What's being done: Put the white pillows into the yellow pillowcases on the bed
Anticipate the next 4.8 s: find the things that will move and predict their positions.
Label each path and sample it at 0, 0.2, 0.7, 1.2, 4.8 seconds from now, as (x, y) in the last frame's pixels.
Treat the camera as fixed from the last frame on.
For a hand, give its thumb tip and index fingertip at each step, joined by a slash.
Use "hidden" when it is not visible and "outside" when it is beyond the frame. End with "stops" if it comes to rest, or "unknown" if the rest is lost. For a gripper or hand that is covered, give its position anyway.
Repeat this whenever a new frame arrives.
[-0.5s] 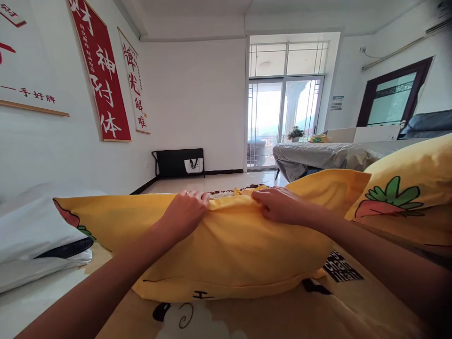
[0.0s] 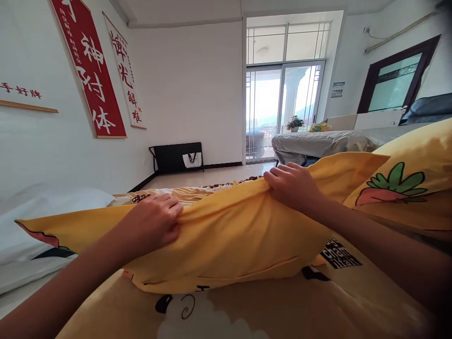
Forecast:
yellow pillow with rabbit print: (230, 237) (224, 233) (227, 238) (219, 208) (217, 197)
left hand: (174, 217)/(173, 220) (163, 208)/(167, 216) (166, 220)/(153, 226) (114, 169)/(116, 173) (129, 198)/(130, 199)
right hand: (275, 179)/(272, 185) (275, 180)/(272, 187) (289, 201)/(300, 199) unknown

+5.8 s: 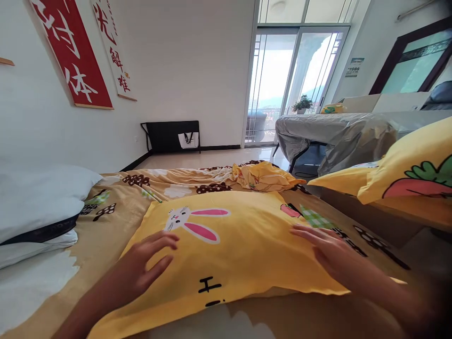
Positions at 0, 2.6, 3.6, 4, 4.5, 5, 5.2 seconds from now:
left hand: (169, 259)/(177, 251) (140, 246)/(149, 229) (219, 215)/(218, 206) (219, 217)/(218, 207) (218, 220)/(219, 212) (223, 205)/(220, 203) (220, 205)/(216, 205)

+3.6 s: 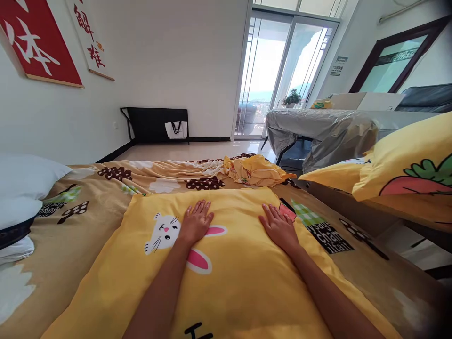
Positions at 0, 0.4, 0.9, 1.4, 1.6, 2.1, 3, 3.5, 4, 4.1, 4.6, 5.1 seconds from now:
left hand: (211, 213)/(210, 203) (212, 215)/(210, 204) (211, 218)/(211, 209) (215, 201)/(212, 199) (212, 201)/(207, 201) (168, 200)/(166, 203) (150, 206)/(145, 204) (150, 206)/(146, 204) (150, 203)/(148, 200) (150, 201)/(149, 198) (156, 203)/(154, 206) unknown
right hand: (262, 217)/(264, 206) (280, 211)/(281, 203) (210, 198)/(210, 196) (212, 202)/(209, 199) (219, 198)/(217, 199) (244, 195)/(244, 197) (257, 196)/(260, 193) (260, 196)/(261, 191) (263, 195)/(263, 191) (264, 193)/(263, 191) (259, 195)/(256, 199) (264, 197)/(260, 198)

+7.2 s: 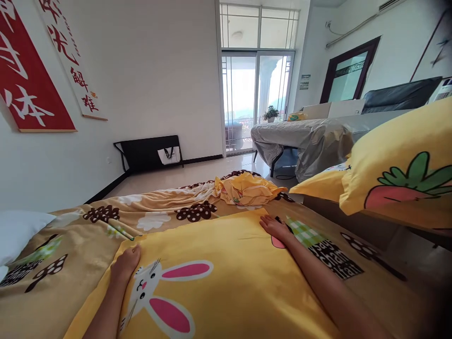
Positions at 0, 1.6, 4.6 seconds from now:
left hand: (138, 244)/(138, 248) outside/(159, 313) outside/(143, 302)
right hand: (264, 222)/(262, 219) (271, 291)/(262, 256) (290, 282)/(281, 253)

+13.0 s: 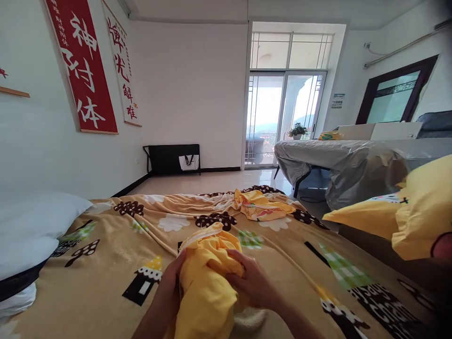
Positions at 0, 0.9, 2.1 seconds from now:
empty yellow pillowcase: (206, 282) (209, 283) (191, 279)
left hand: (190, 249)/(202, 251) (172, 243)/(182, 242) (155, 244)/(187, 234)
right hand: (227, 277)/(222, 252) (263, 233)/(255, 229) (219, 304)/(217, 312)

